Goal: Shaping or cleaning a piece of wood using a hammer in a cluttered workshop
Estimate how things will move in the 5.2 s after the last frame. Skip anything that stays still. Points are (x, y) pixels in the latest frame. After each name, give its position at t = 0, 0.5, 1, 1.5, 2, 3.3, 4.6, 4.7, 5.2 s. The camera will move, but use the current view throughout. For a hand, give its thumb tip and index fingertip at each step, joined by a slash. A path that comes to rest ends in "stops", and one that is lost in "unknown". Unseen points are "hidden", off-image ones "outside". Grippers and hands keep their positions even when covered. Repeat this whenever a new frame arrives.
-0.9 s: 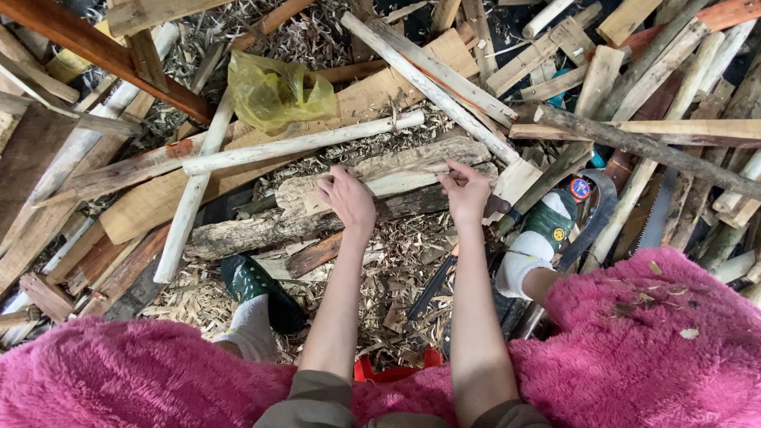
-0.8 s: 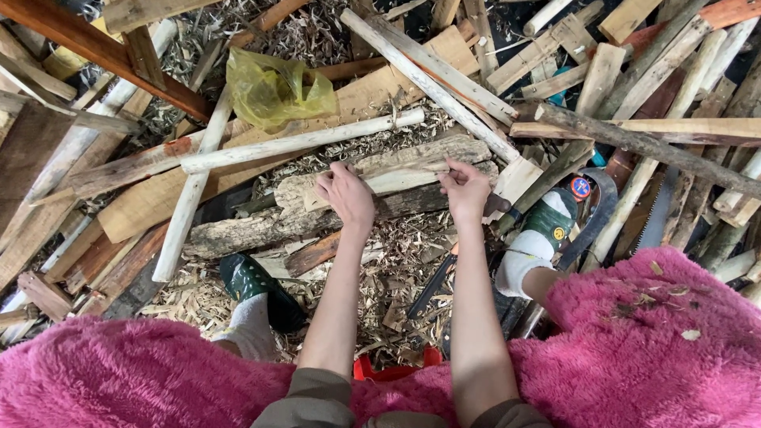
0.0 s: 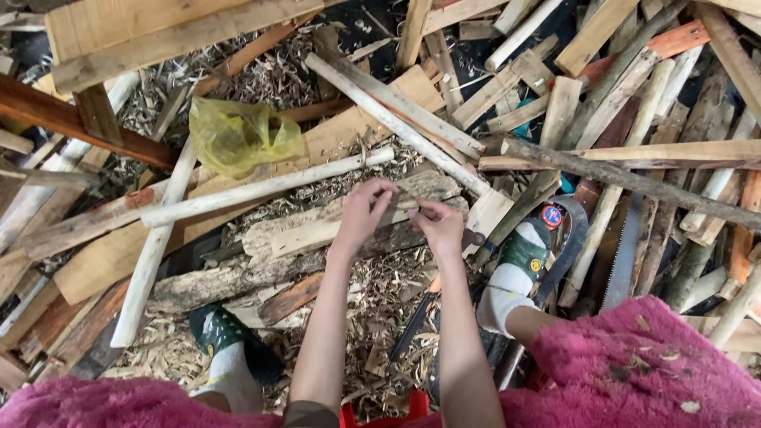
claw hammer with black grip: (433, 289) (433, 289) (433, 289) (433, 289) (433, 289) (433, 289) (462, 273) (468, 272) (454, 256)
right hand: (411, 213)/(420, 200) (411, 212)/(420, 199) (412, 211)/(419, 199) (412, 211)/(419, 197) (411, 211)/(419, 199) (407, 208)/(413, 195) (452, 259)/(453, 260) (464, 250)/(467, 248) (442, 237)/(464, 207)

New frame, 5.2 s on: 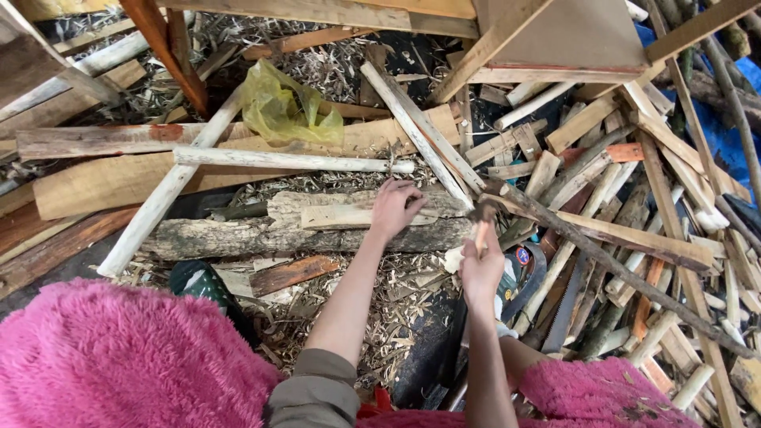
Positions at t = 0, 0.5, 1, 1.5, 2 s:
pale flat wood slat: (363, 216) (363, 216) (363, 216) (363, 216) (463, 205)
claw hammer with black grip: (480, 256) (451, 296) (442, 285) stops
white round wooden stick: (294, 162) (294, 162) (294, 162) (294, 162) (322, 163)
left hand: (423, 199)/(421, 194) (373, 163)/(372, 159) (344, 186)/(339, 175) (325, 141)/(305, 136) (315, 173)/(300, 161)
right hand: (473, 239)/(492, 220) (448, 277)/(486, 265) (399, 229)/(396, 240) (406, 221)/(404, 232) (478, 204)/(473, 200)

